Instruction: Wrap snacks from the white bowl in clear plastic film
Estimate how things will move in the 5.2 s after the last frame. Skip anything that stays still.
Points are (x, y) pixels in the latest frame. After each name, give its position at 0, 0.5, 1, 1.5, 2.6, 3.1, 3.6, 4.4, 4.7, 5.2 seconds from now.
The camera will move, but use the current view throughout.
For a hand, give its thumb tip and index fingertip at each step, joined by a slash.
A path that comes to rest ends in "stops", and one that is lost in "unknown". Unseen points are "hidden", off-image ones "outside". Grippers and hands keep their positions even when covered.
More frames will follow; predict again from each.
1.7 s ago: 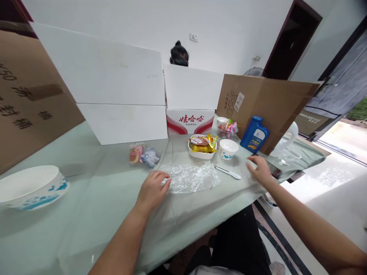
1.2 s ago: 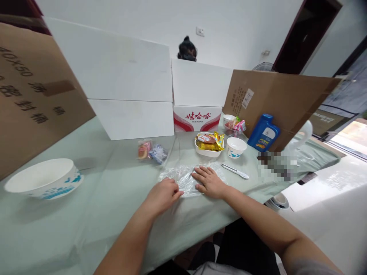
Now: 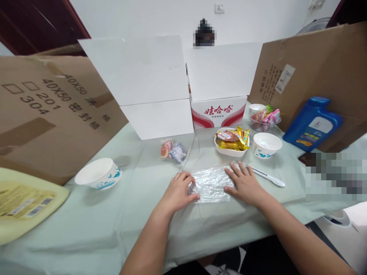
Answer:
clear plastic film: (211, 184) (216, 184) (211, 181) (217, 180) (230, 201) (226, 190) (227, 192) (214, 179) (218, 183) (216, 180)
left hand: (198, 195)/(196, 185) (184, 201)/(188, 204) (185, 179)/(184, 177) (193, 181)/(195, 180) (222, 216)/(228, 205) (214, 221)/(225, 210) (215, 224)/(229, 211) (214, 195)/(214, 191) (213, 201)/(219, 191) (209, 193)/(217, 185)
right hand: (223, 188)/(224, 170) (251, 198)/(245, 198) (237, 169)/(237, 171) (234, 171)/(234, 167) (262, 229)/(257, 232) (219, 172)/(217, 173) (218, 178)/(216, 175) (219, 196)/(216, 193) (223, 193)/(223, 197) (220, 173)/(220, 175)

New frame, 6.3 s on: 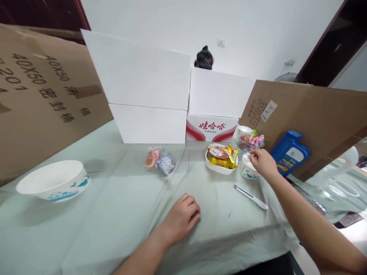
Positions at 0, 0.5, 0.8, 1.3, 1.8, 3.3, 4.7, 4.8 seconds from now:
clear plastic film: (166, 163) (166, 163) (166, 163) (167, 167) (209, 197) (201, 203) stops
blue snack packet: (166, 163) (166, 163) (166, 163) (166, 167) (208, 197) (203, 202) (204, 201) (203, 197)
left hand: (196, 215)/(199, 216) (199, 219)/(200, 217) (201, 219)/(200, 216) (198, 217)/(200, 215) (198, 218)/(207, 202) (187, 203)/(193, 202) (192, 209)/(198, 209) (196, 220)/(202, 221)
right hand: (247, 159)/(246, 157) (244, 157)/(247, 159) (185, 173)/(180, 157) (165, 174)/(167, 158) (213, 193)/(214, 186) (206, 208)/(204, 195) (210, 210)/(206, 195) (212, 215)/(208, 209)

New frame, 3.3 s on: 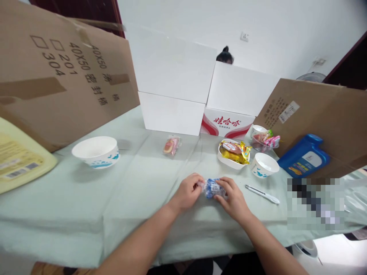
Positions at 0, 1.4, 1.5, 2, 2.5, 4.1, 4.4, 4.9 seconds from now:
clear plastic film: (212, 189) (215, 189) (213, 188) (209, 202) (198, 195) (221, 199) (206, 189) (211, 209)
blue snack packet: (213, 188) (215, 187) (214, 184) (214, 190) (211, 190) (230, 139) stops
left hand: (200, 186)/(205, 186) (206, 191)/(211, 192) (209, 200)/(213, 202) (196, 211)/(202, 204) (208, 214)/(210, 216) (206, 213)/(199, 184) (196, 185)/(194, 181) (202, 199)/(201, 177)
right hand: (216, 194)/(215, 182) (220, 196)/(218, 182) (221, 200)/(218, 194) (230, 216)/(226, 214) (221, 201)/(215, 188) (233, 131)/(232, 133) (213, 185)/(211, 177) (219, 212)/(217, 180)

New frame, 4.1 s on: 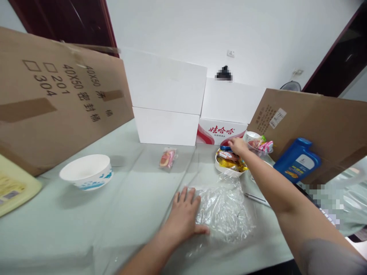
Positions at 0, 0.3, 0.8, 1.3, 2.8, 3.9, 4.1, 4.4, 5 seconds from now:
clear plastic film: (222, 212) (206, 202) (213, 224) (216, 213) (215, 203) (222, 203) (214, 205) (214, 206) (214, 200)
left hand: (208, 230)/(199, 197) (196, 199)/(194, 195) (203, 214)/(200, 189) (205, 211)/(203, 210) (191, 196)/(190, 182) (199, 219)/(207, 202) (199, 221)/(208, 200) (199, 227)/(203, 206) (185, 212)/(188, 214)
right hand: (228, 140)/(227, 141) (214, 198)/(211, 189) (222, 227)/(217, 191) (249, 255)/(234, 227) (239, 192)/(240, 184) (244, 189)/(242, 186) (226, 211)/(223, 193) (228, 218)/(226, 189) (242, 225)/(236, 216)

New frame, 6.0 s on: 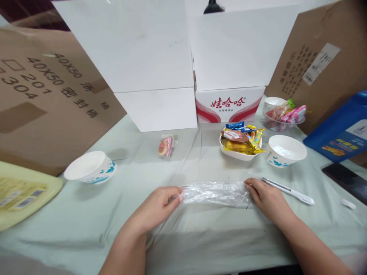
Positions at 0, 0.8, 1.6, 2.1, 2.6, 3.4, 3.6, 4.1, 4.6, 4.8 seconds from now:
clear plastic film: (215, 194) (223, 192) (215, 191) (233, 214) (233, 205) (225, 198) (224, 193) (213, 183) (210, 193) (205, 205)
left hand: (183, 195)/(176, 206) (196, 196)/(201, 196) (206, 198)/(205, 187) (222, 222)/(225, 209) (215, 231)/(231, 229) (218, 228)/(226, 214) (212, 208)/(210, 194) (214, 197)/(203, 178) (203, 187)/(205, 176) (206, 189)/(203, 177)
right hand: (249, 185)/(245, 185) (251, 185)/(248, 183) (231, 233)/(222, 192) (269, 256)/(256, 249) (232, 186)/(229, 185) (223, 173)/(224, 174) (230, 170)/(230, 171) (236, 181)/(235, 165) (221, 225)/(208, 222) (219, 232)/(205, 230)

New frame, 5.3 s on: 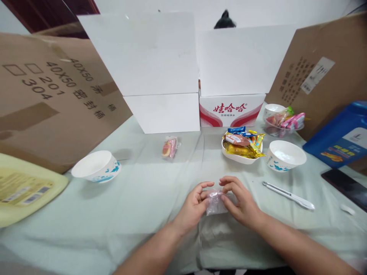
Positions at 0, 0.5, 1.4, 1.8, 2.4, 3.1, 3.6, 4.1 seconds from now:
clear plastic film: (216, 202) (217, 200) (213, 203) (213, 200) (208, 199) (287, 135) hidden hidden
left hand: (217, 198)/(213, 185) (214, 204)/(211, 182) (211, 193)/(208, 193) (207, 190)/(205, 194) (199, 191)/(205, 188) (201, 192)/(206, 194) (205, 198)/(206, 194) (179, 146)/(180, 136)
right hand: (224, 196)/(223, 195) (226, 192)/(227, 194) (221, 205)/(214, 190) (220, 203)/(216, 185) (213, 208)/(209, 207) (284, 141)/(282, 143) (269, 181)/(273, 178) (275, 192)/(274, 186)

